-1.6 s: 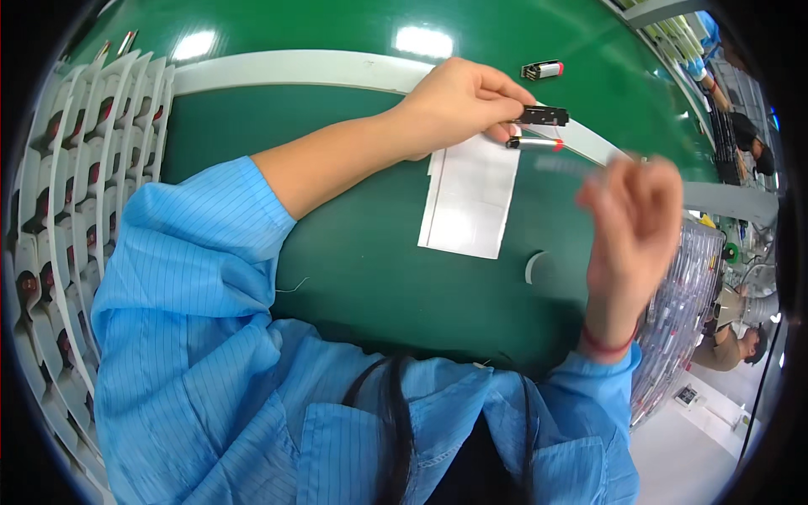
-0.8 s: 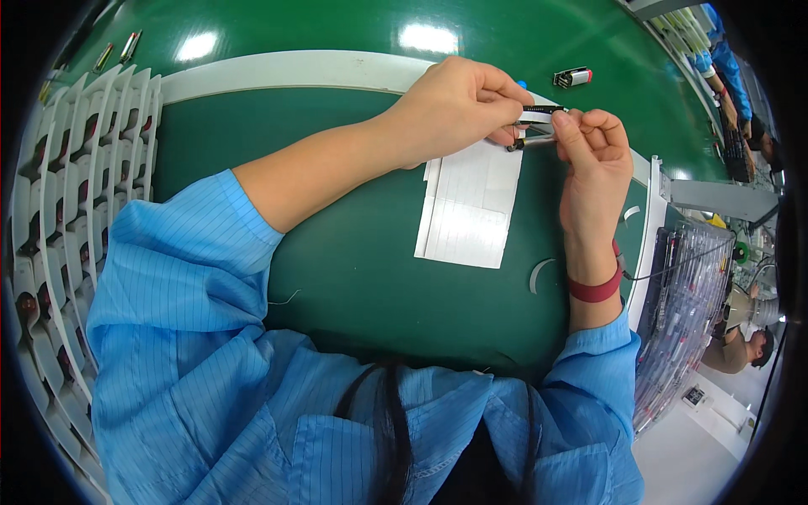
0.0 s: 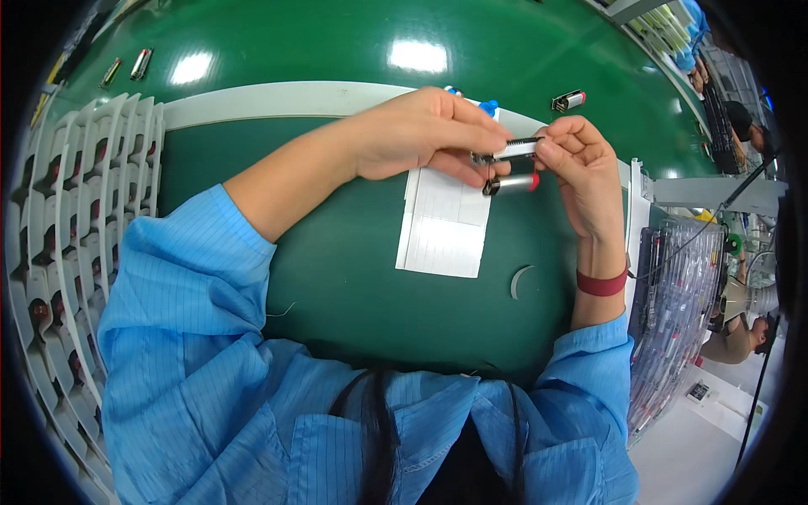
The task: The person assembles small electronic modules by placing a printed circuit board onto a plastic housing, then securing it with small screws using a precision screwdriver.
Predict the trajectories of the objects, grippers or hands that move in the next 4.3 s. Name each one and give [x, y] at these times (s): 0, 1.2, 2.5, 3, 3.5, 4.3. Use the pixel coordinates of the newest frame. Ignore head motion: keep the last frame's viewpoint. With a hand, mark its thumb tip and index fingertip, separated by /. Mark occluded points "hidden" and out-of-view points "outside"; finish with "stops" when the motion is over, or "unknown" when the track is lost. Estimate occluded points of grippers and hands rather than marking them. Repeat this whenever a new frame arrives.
black circuit board with wired battery: [513, 164] [505, 164] [518, 156] [516, 146] [514, 146] [564, 76]
white adhesive tape strip: [518, 149] [515, 148] [636, 139] stops
left hand: [497, 139]/[508, 143] [507, 170]/[510, 160] [504, 151]/[519, 145] [506, 158]/[515, 144] [502, 183]/[504, 157] [393, 25]/[389, 8]
right hand: [542, 144]/[549, 128] [532, 143]/[550, 126] [545, 143]/[550, 126] [528, 136]/[550, 128] [523, 140]/[544, 113] [570, 117]/[568, 106]

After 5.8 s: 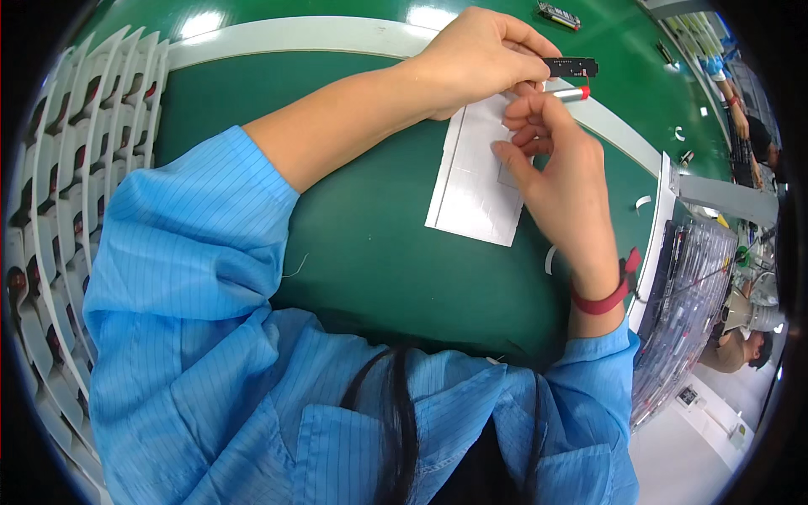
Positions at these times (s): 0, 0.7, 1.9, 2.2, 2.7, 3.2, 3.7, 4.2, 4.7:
black circuit board with wired battery: [567, 76] [568, 113] [566, 118] [565, 116] [557, 112] [571, 148] [577, 131] [580, 132] [591, 107]
white adhesive tape strip: hidden [557, 106] [556, 113] [555, 111] [547, 105] [549, 151] [558, 121] [567, 121] [617, 100]
left hand: [542, 72]/[551, 70] [543, 86]/[543, 93] [544, 100]/[539, 99] [542, 100]/[539, 97] [534, 91]/[534, 89] [566, 129]/[567, 149] [575, 142]/[572, 144] [574, 141]/[574, 149] [579, 117]/[584, 127]
right hand: [509, 146]/[517, 118] [601, 111]/[614, 103] [585, 113]/[606, 115] [586, 110]/[607, 112] [571, 124]/[588, 108] [601, 135]/[608, 116] [591, 117]/[610, 98] [599, 125]/[621, 118] [631, 114]/[645, 107]

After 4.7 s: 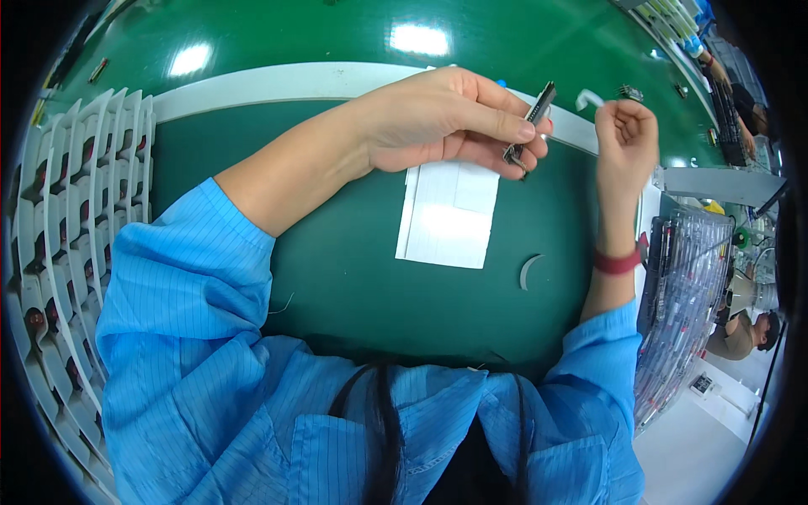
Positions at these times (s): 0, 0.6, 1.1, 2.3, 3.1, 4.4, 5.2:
black circuit board with wired battery: [530, 124] [530, 138] [528, 140] [431, 23] [522, 57] stops
black circuit board with wired battery: hidden hidden hidden hidden [676, 266] [511, 130] [445, 196]
white adhesive tape strip: [588, 98] [648, 90] stops
left hand: [526, 132]/[538, 139] [519, 132]/[531, 127] [518, 154]/[526, 137] [423, 28]/[418, 12] [543, 96]/[540, 96] [516, 117]/[512, 121] [428, 174]/[440, 172]
right hand: [591, 115]/[606, 104] [565, 134]/[561, 103] [547, 124]/[568, 117] [680, 322]/[681, 320] [675, 285]/[685, 276] [536, 148]/[537, 127] [468, 124]/[459, 89]

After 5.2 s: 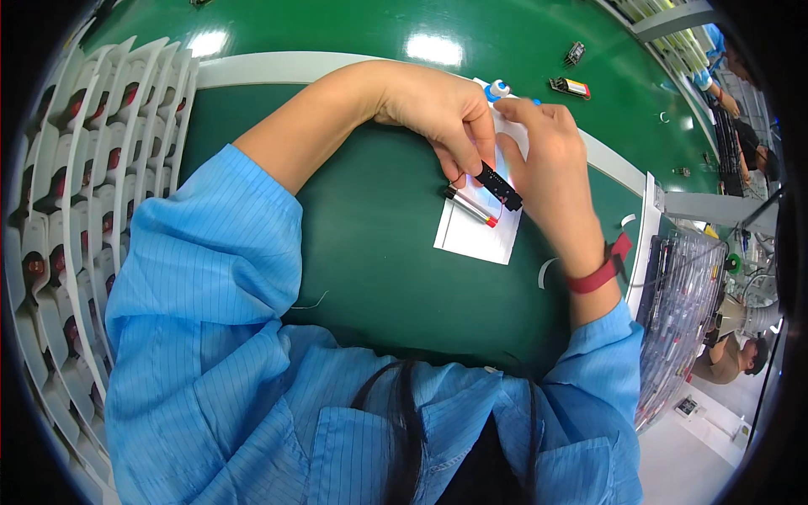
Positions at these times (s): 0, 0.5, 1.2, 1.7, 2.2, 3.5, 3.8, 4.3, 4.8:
black circuit board with wired battery: [487, 194] [497, 205] [537, 142] [534, 144] [540, 145] [543, 154] [549, 157] [556, 129] [553, 146]
white adhesive tape strip: hidden hidden [534, 132] [536, 135] [536, 137] [546, 136] [551, 142] [646, 140] [646, 140]
left hand: [477, 173]/[483, 173] [489, 183]/[495, 183] [523, 122]/[530, 130] [525, 122]/[529, 129] [531, 133]/[532, 132] [549, 148]/[556, 156] [551, 159]/[557, 160] [551, 119]/[563, 132] [543, 140]/[554, 143]
right hand: [511, 134]/[510, 103] [527, 146]/[534, 138] [568, 136]/[584, 134] [565, 136]/[581, 137] [562, 140]/[584, 142] [559, 152]/[575, 143] [574, 141]/[593, 133] [578, 137]/[574, 107] [588, 150]/[587, 122]

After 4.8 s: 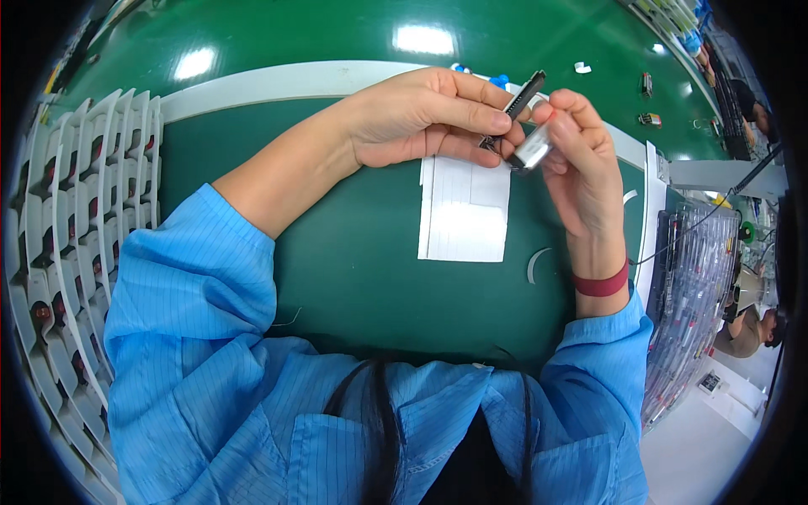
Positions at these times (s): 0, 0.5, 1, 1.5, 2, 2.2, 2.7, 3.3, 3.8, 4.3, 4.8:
black circuit board with wired battery: [523, 125] [525, 129] [529, 124] [540, 131] [477, 19] [491, 26] stops
black circuit board with wired battery: hidden hidden hidden hidden hidden hidden hidden [552, 143] [520, 128] [481, 7] [469, 15]
left hand: [507, 120]/[524, 121] [515, 139]/[522, 126] [518, 146]/[525, 128] [519, 166]/[522, 139] [352, 9]/[355, 6] outside [505, 203]/[518, 201] [536, 136]/[555, 112] [493, 107]/[512, 91] [452, 4]/[467, 6] [445, 9]/[451, 10]
right hand: [563, 123]/[558, 92] [548, 118]/[563, 82] [548, 112]/[565, 92] [557, 120]/[573, 93] [654, 250]/[659, 241] [710, 338]/[712, 334] [699, 355]/[702, 355] [582, 176]/[587, 167] [540, 123]/[525, 119] [480, 124]/[477, 100] [473, 109]/[479, 89]

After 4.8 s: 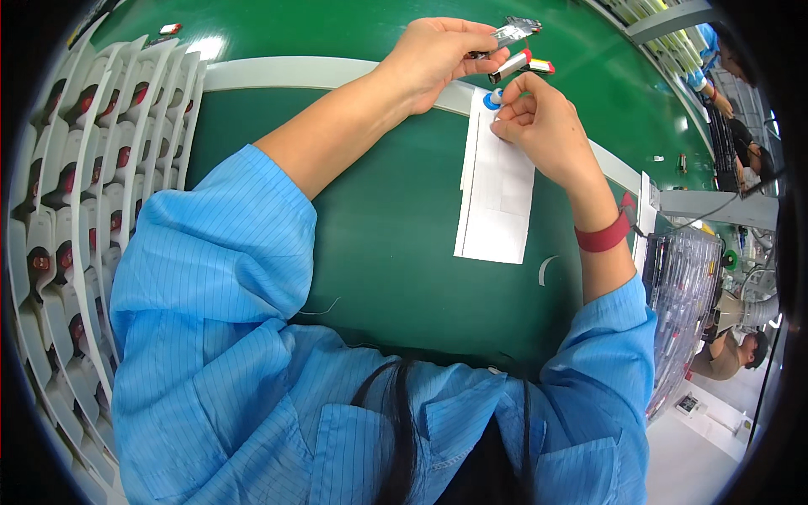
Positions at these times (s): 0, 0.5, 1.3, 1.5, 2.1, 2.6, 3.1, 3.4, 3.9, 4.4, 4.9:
black circuit board with wired battery: [511, 45] [546, 123] [532, 136] [533, 135] [536, 140] [534, 147] [539, 142] [542, 151] [544, 118] [547, 142] [544, 142]
white adhesive tape strip: hidden [557, 128] [536, 130] [539, 130] [539, 130] [554, 135] [557, 129] [559, 137] [613, 70] stops
left hand: [493, 37]/[494, 37] [529, 102]/[537, 111] [523, 118]/[529, 122] [526, 119]/[532, 123] [525, 132]/[530, 126] [539, 147]/[544, 153] [545, 140]/[545, 154] [545, 147]/[548, 148] [537, 104]/[552, 113] [540, 150]/[544, 136] [536, 154]/[542, 142]
right hand: [501, 128]/[508, 111] [585, 131]/[596, 119] [561, 130]/[573, 126] [561, 130]/[575, 126] [562, 127]/[584, 123] [560, 136]/[574, 120] [565, 138]/[583, 133] [561, 141]/[577, 135] [584, 128]/[569, 97] [570, 135]/[577, 120] [560, 132]/[579, 127]

